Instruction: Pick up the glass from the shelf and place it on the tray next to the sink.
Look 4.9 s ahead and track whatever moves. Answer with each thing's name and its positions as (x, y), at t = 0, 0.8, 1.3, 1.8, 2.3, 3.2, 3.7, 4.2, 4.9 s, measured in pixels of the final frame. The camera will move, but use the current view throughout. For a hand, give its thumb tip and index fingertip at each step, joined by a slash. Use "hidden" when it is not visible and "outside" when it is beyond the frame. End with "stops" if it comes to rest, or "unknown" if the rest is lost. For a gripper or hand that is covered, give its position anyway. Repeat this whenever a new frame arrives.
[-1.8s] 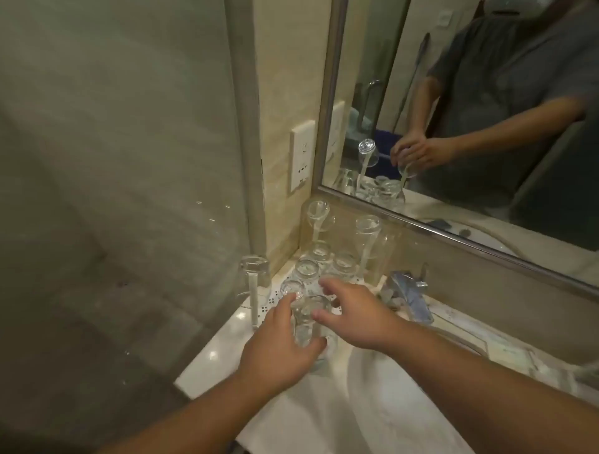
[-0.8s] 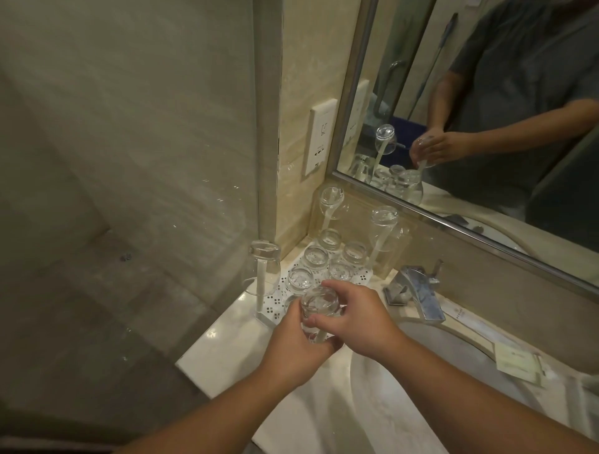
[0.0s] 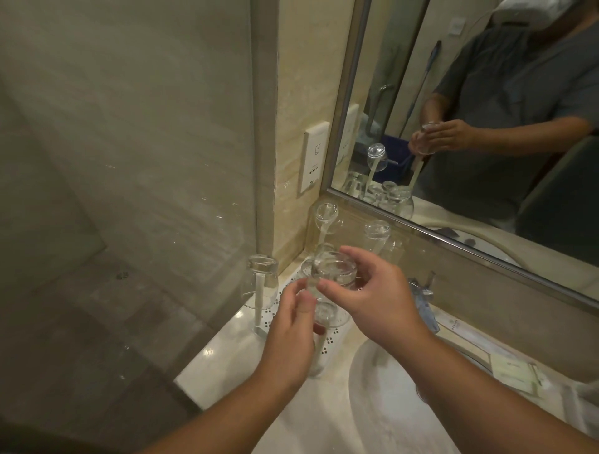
short clear glass: (332, 286) (330, 271) (339, 266) (354, 254) (392, 273) outside outside outside outside
left hand: (306, 286)/(317, 279) (301, 249)/(344, 273) (352, 238)/(319, 223) (387, 290)/(359, 210) (425, 319)/(403, 230) outside outside outside outside
right hand: (315, 284)/(336, 245) (319, 294)/(341, 237) (322, 299)/(349, 245) (326, 303)/(363, 229) (355, 316)/(401, 251) outside outside outside outside

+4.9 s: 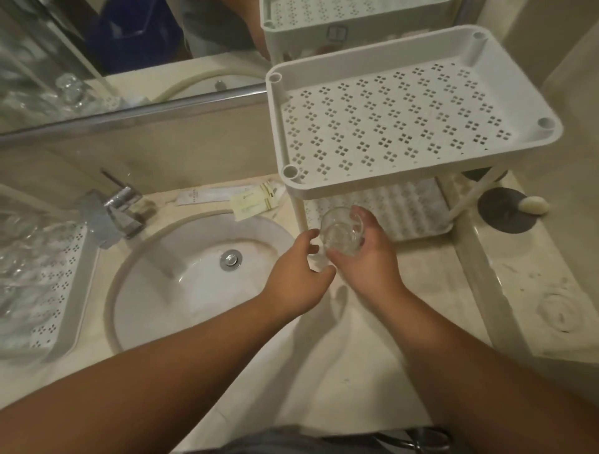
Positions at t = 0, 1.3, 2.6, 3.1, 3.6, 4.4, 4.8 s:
short clear glass: (341, 232) (331, 222) (329, 182) (326, 175) (321, 168) (319, 181) (319, 181)
left hand: (333, 262)/(318, 226) (333, 299)/(312, 268) (334, 299)/(315, 267) (333, 300)/(314, 268) (334, 299)/(314, 269) (334, 301)/(314, 268) (329, 305)/(307, 266)
right hand: (326, 248)/(351, 206) (315, 240)/(340, 206) (310, 206)/(334, 173) (312, 198)/(337, 188) (311, 199)/(318, 193) (308, 218)/(308, 210) (314, 244)/(311, 236)

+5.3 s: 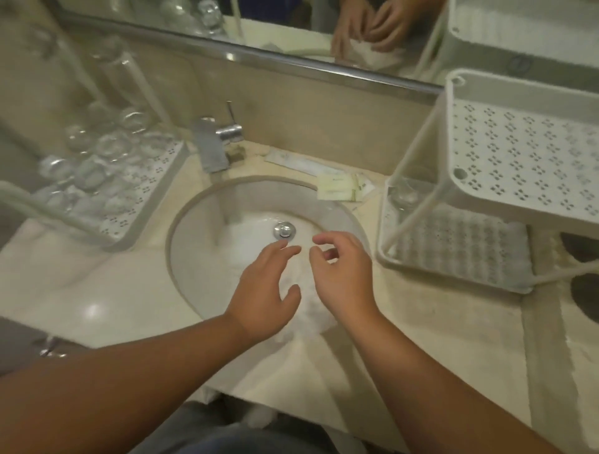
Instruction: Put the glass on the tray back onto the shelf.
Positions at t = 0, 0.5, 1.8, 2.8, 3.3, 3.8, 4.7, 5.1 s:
left hand: (295, 286)/(298, 248) (111, 247)/(119, 222) outside outside outside outside outside outside
right hand: (315, 247)/(311, 238) (144, 225)/(125, 211) outside outside outside outside outside outside

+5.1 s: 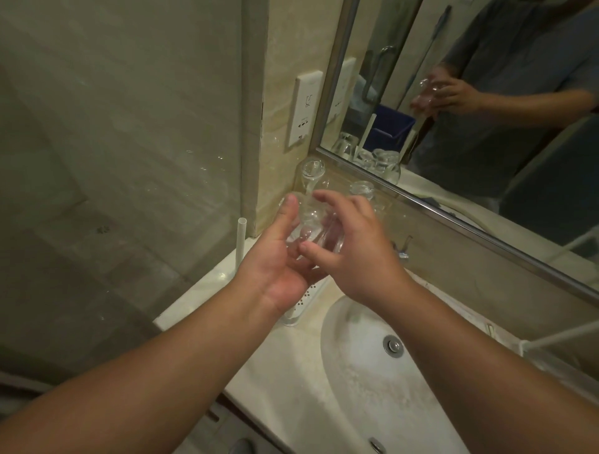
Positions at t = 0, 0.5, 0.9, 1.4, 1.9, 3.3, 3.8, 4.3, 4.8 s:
short clear glass: (311, 227) (319, 220) (334, 219) (429, 268) (594, 380) outside outside outside outside
left hand: (301, 196)/(314, 214) (335, 207)/(306, 188) (363, 246)/(333, 189) (447, 301)/(421, 237) (582, 408)/(558, 335) outside outside/(595, 420) outside/(576, 431) outside/(577, 425)
right hand: (297, 246)/(310, 192) (298, 243)/(329, 194) (311, 258)/(348, 198) (383, 298)/(425, 247) (523, 394)/(568, 347) outside (584, 445)/outside (575, 447)/outside (572, 438)/outside

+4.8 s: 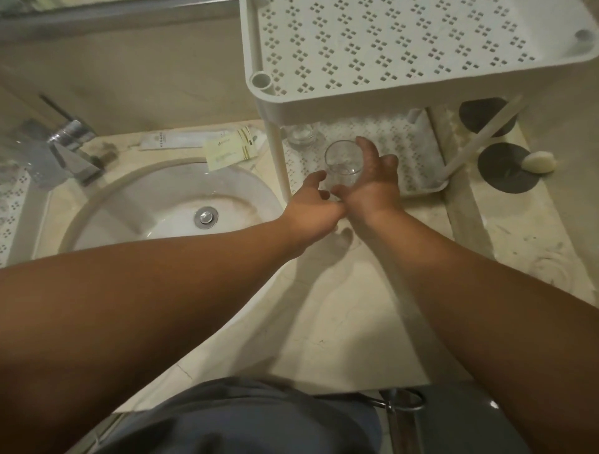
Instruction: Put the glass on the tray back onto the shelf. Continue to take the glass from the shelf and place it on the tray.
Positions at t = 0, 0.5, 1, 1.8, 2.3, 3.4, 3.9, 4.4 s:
short clear glass: (343, 163) (344, 149) (345, 137) (339, 130) (336, 131) hidden (260, 134) (260, 134)
left hand: (345, 208)/(323, 171) (342, 206)/(323, 158) (337, 204)/(322, 163) (313, 220)/(331, 200) (303, 219)/(324, 199) (147, 248)/(154, 209) outside outside
right hand: (332, 185)/(356, 138) (333, 168)/(346, 186) (332, 167)/(340, 157) (333, 188)/(338, 134) (328, 196)/(335, 134) (214, 236)/(207, 205) (25, 225)/outside outside

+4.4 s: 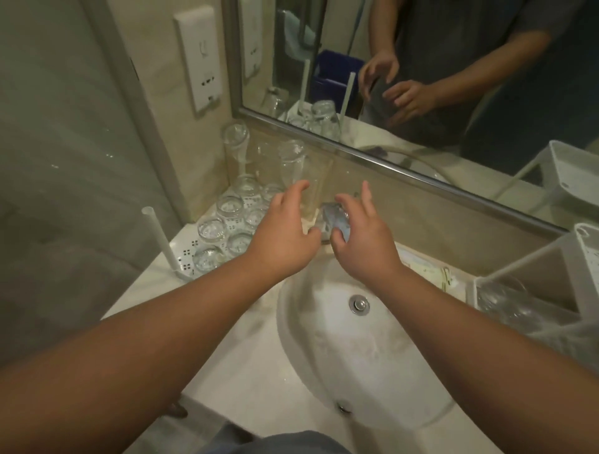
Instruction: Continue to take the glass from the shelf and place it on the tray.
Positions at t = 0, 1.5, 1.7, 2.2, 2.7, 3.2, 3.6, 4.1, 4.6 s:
tall clear glass: (293, 162) (292, 158) (292, 150) (299, 126) (325, 176) (327, 225) (326, 245) (336, 234) (361, 238)
left hand: (316, 225)/(306, 180) (298, 172)/(284, 150) (297, 169)/(287, 141) (308, 150)/(293, 108) (342, 205)/(310, 149) (299, 248)/(347, 275) (291, 223)/(356, 261) (324, 194)/(347, 235) (386, 240)/(359, 218)
right hand: (335, 231)/(335, 200) (293, 161)/(302, 142) (292, 156)/(300, 135) (298, 133)/(309, 107) (297, 183)/(327, 145) (299, 237)/(328, 194) (303, 266)/(325, 217) (322, 270)/(360, 221) (335, 262)/(391, 215)

